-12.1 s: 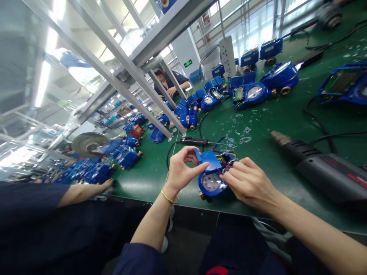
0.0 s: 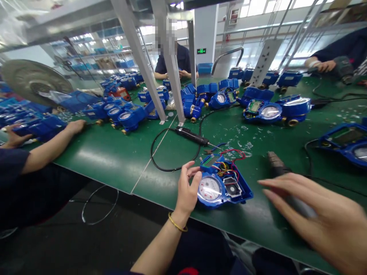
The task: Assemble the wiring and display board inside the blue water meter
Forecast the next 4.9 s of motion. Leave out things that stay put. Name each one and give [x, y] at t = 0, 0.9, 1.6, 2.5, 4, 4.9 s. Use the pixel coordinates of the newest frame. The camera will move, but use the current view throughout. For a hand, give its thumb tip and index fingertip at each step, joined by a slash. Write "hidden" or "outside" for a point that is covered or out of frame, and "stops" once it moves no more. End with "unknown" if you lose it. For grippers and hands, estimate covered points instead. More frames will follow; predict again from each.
thin yellow and white meter wires: [221, 167] [219, 173] [220, 168] [223, 170] [220, 179] [222, 182]
left hand: [199, 172]/[194, 164] [215, 173]/[217, 176] [217, 175]/[224, 168] [228, 177]/[223, 182] [218, 184]/[216, 191] [215, 182]/[215, 185]
right hand: [270, 195]/[261, 184] [224, 184]/[219, 184] [220, 175]/[218, 174] [228, 166]/[227, 170] [221, 187]/[224, 197] [228, 180]/[245, 196]

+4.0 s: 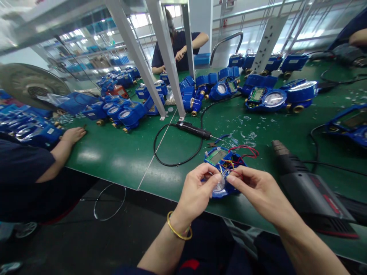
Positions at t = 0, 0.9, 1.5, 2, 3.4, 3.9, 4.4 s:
left hand: [223, 175]/[221, 182] [220, 173]/[219, 176] [219, 169]/[218, 177] [222, 170]/[221, 176] [220, 173]/[224, 171] [216, 173]/[222, 174] [220, 172]/[225, 170]
right hand: [226, 177]/[230, 187] [233, 170]/[251, 185] [223, 172]/[222, 176] [227, 173]/[227, 179] [227, 170]/[222, 173] stops

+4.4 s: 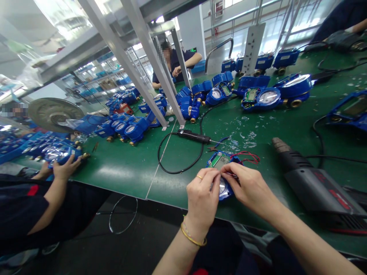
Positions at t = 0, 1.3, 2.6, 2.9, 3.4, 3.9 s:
thin yellow and white meter wires: [222, 173] [221, 173] [218, 172] [217, 175] [219, 177] [217, 182]
left hand: [218, 176]/[223, 173] [215, 176]/[218, 176] [215, 173]/[218, 174] [217, 176]/[216, 177] [218, 179]/[220, 181] [212, 186]/[219, 189]
right hand: [224, 174]/[222, 177] [224, 174]/[222, 177] [222, 174]/[220, 175] [222, 176]/[217, 178] [224, 179]/[220, 179] [225, 186]/[218, 183]

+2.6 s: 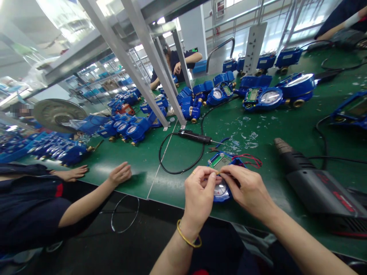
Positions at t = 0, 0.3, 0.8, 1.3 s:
thin yellow and white meter wires: [218, 173] [218, 176] [220, 178] [218, 183]
left hand: [216, 174]/[218, 175] [218, 177]/[217, 177] [219, 180]/[220, 182] [213, 187]/[219, 190]
right hand: [223, 175]/[221, 176] [222, 177]/[218, 179] [224, 180]/[221, 180] [226, 187]/[219, 184]

